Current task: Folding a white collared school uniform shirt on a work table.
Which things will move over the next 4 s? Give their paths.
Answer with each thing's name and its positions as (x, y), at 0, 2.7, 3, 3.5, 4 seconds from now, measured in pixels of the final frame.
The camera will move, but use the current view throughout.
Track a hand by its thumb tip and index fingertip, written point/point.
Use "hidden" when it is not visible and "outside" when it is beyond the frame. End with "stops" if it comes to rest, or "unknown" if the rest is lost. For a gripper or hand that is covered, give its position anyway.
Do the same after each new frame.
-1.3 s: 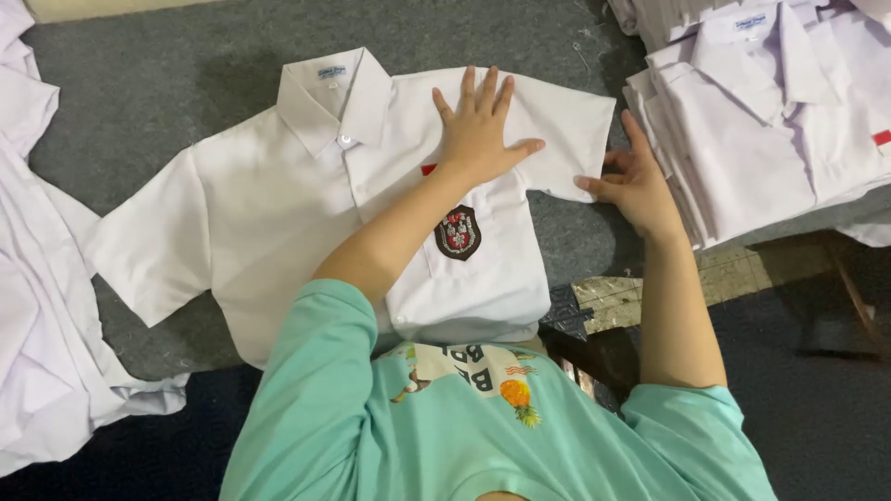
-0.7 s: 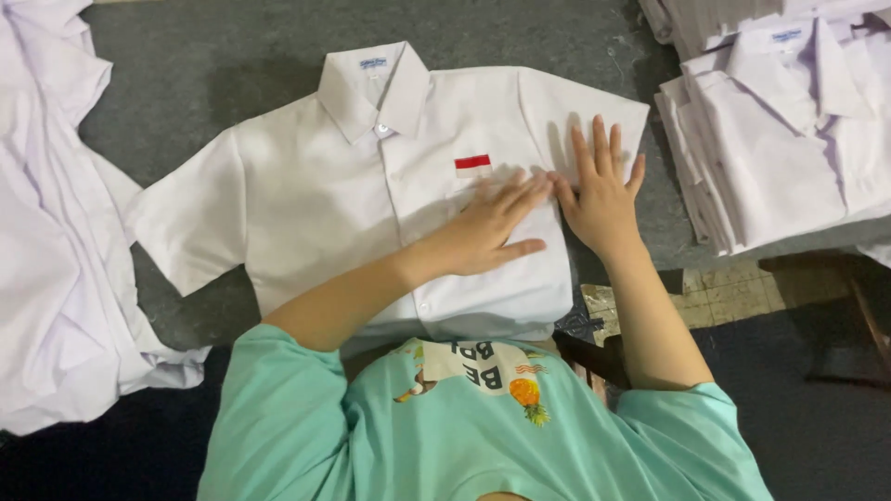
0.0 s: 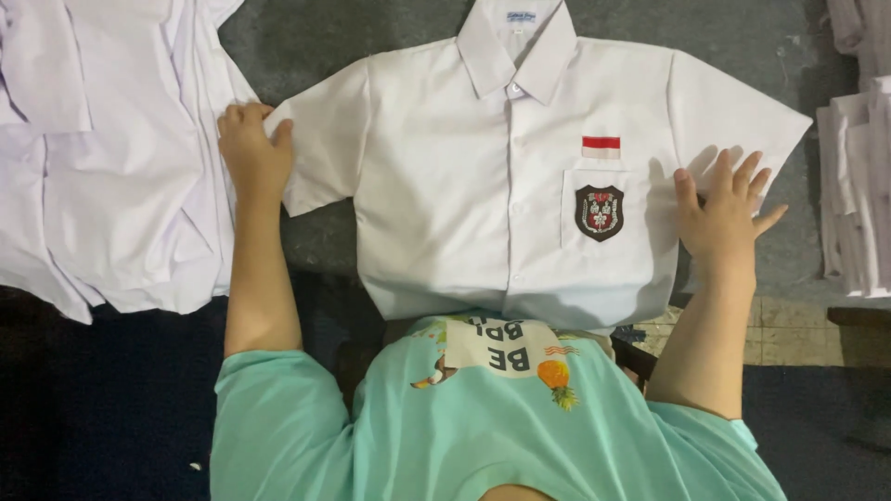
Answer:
white collared school uniform shirt: (512, 188) hidden (517, 74) (524, 122) (521, 141)

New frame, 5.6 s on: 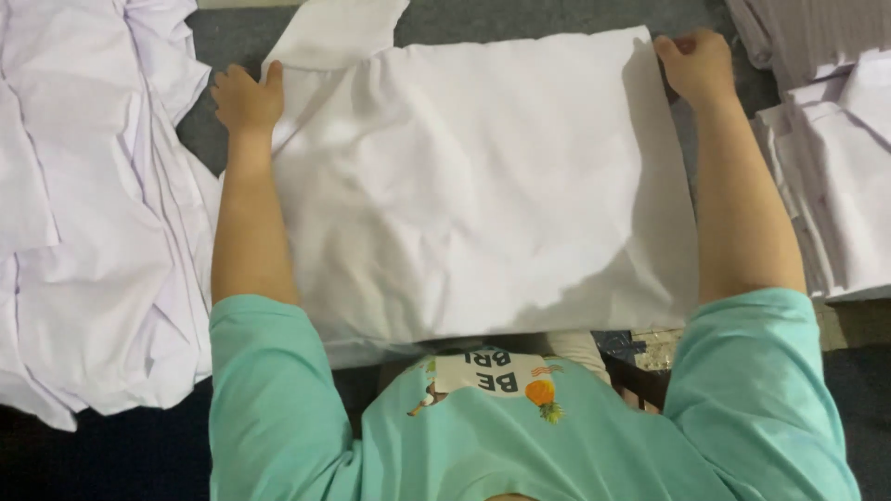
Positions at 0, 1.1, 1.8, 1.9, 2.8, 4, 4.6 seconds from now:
white collared school uniform shirt: (480, 188) (474, 161) (470, 157) stops
left hand: (277, 62)/(247, 75) (257, 31)/(218, 23) (267, 118)/(233, 113) (310, 145)/(270, 123) (320, 241)/(302, 202) (438, 166)/(429, 126) (322, 128)/(288, 105)
right hand: (660, 42)/(675, 56) (653, 16)/(668, 21) (670, 99)/(700, 83) (647, 122)/(678, 100) (646, 185)/(701, 161) (434, 168)/(427, 129) (634, 75)/(673, 45)

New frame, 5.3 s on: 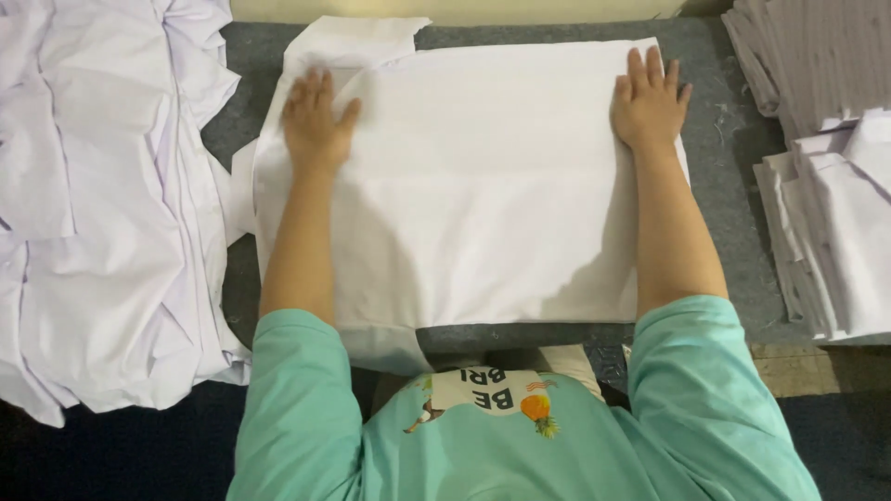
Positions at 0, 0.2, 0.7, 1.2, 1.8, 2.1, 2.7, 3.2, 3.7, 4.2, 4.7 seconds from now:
left hand: (359, 103)/(337, 72) (319, 104)/(287, 82) (444, 128)/(432, 95) (334, 72)/(305, 54) (364, 215)/(356, 178) (309, 259)/(290, 222) (377, 281)/(361, 244) (288, 316)/(260, 285) (326, 298)/(301, 263) (275, 341)/(259, 322) (301, 341)/(298, 373)
right hand: (623, 76)/(635, 50) (641, 78)/(661, 54) (519, 136)/(527, 105) (561, 127)/(583, 94) (598, 144)/(612, 115) (685, 180)/(715, 148) (584, 255)/(605, 223) (601, 260)/(627, 232) (606, 266)/(629, 233) (681, 308)/(684, 281) (696, 316)/(710, 325)

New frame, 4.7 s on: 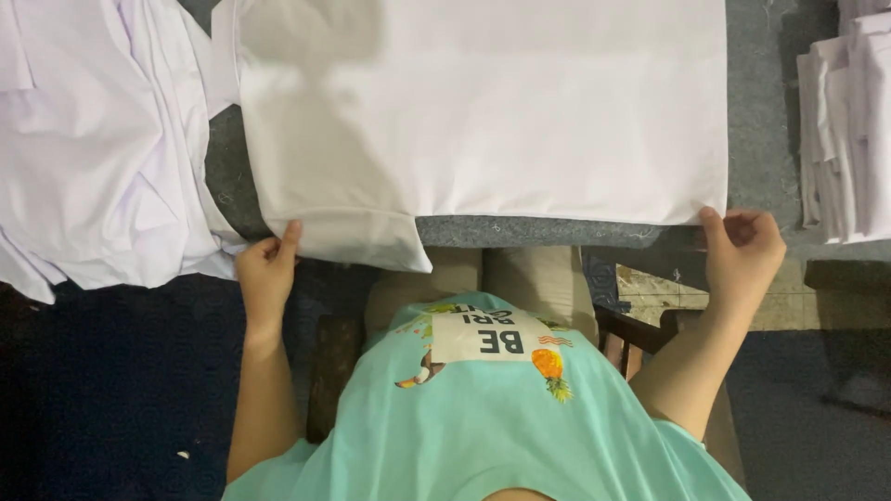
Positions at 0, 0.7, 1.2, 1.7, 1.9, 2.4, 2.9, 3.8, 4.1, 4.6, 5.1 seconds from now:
white collared school uniform shirt: (484, 81) (482, 80) (482, 53) (483, 29) (485, 36) (492, 48) (487, 68) (485, 81) stops
left hand: (293, 225)/(292, 259) (319, 291)/(331, 295) (249, 147)/(250, 150) (214, 25)/(231, 40) (244, 108)/(241, 131) (263, 101)/(261, 107) (246, 134)/(221, 173) (272, 88)/(253, 109) (257, 72)/(257, 70) (250, 154)/(242, 181) (233, 152)/(233, 155)
right hand: (709, 209)/(722, 220) (707, 226)/(709, 199) (743, 142)/(749, 143) (729, 89)/(736, 81) (724, 104)/(724, 108) (746, 98)/(746, 109) (736, 132)/(735, 145) (714, 114)/(723, 122) (728, 94)/(738, 101) (721, 149)/(725, 159) (735, 153)/(739, 159)

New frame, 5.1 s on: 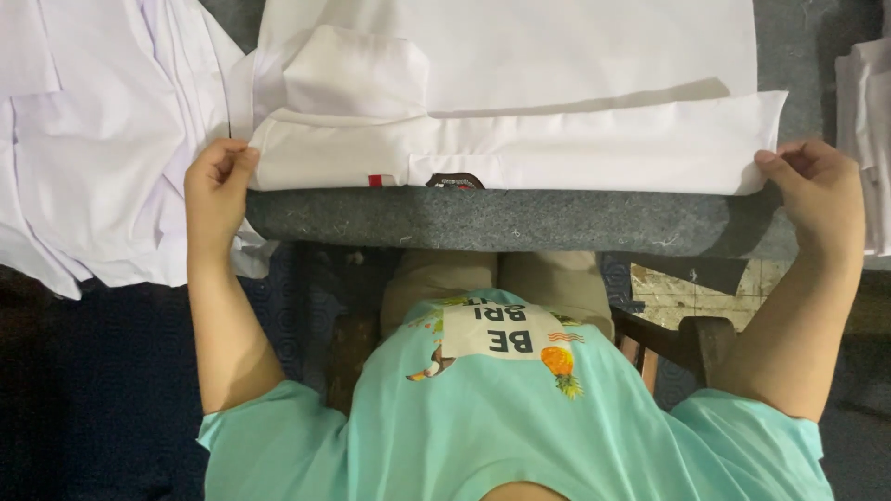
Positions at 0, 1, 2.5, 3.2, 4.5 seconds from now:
left hand: (252, 151)/(252, 154) (273, 135)/(270, 151) (455, 212)/(454, 165) (445, 181)/(435, 139) (276, 173)/(261, 167)
right hand: (765, 157)/(769, 163) (743, 135)/(751, 164) (475, 221)/(469, 174) (730, 150)/(767, 123) (451, 65)/(450, 39)

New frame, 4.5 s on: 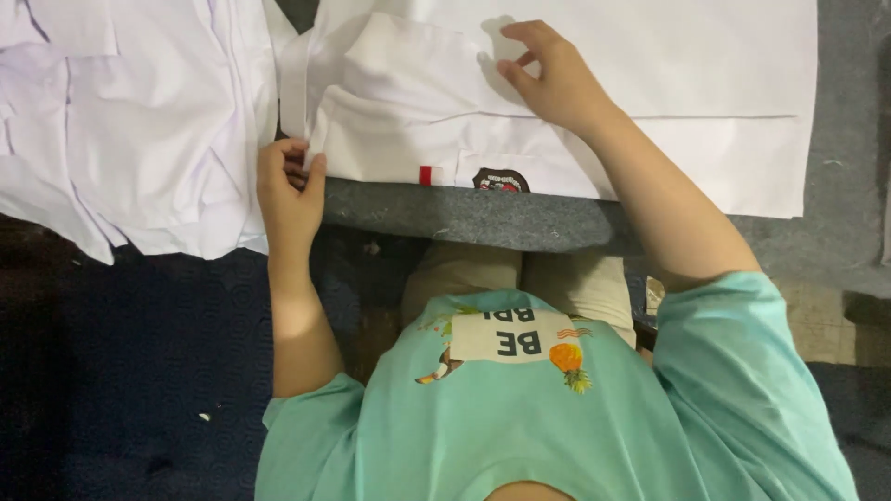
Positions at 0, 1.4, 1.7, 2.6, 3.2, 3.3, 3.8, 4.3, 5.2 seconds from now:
white collared school uniform shirt: (557, 86) (555, 79) (555, 78) (572, 74) (568, 78) (564, 81) (562, 92) (562, 92) (563, 104)
left hand: (318, 158)/(305, 150) (347, 118)/(388, 116) (336, 82)/(373, 119) (383, 125)/(354, 77) (394, 140)/(356, 69) (394, 140)/(353, 71) (443, 136)/(422, 89) (509, 166)/(511, 122) (312, 167)/(300, 173)
right hand: (503, 65)/(503, 38) (440, 106)/(436, 86) (489, 87)/(520, 123) (478, 143)/(471, 108) (469, 145)/(468, 113) (469, 145)/(473, 114) (472, 133)/(462, 89) (734, 166)/(773, 136) (792, 206)/(807, 217)

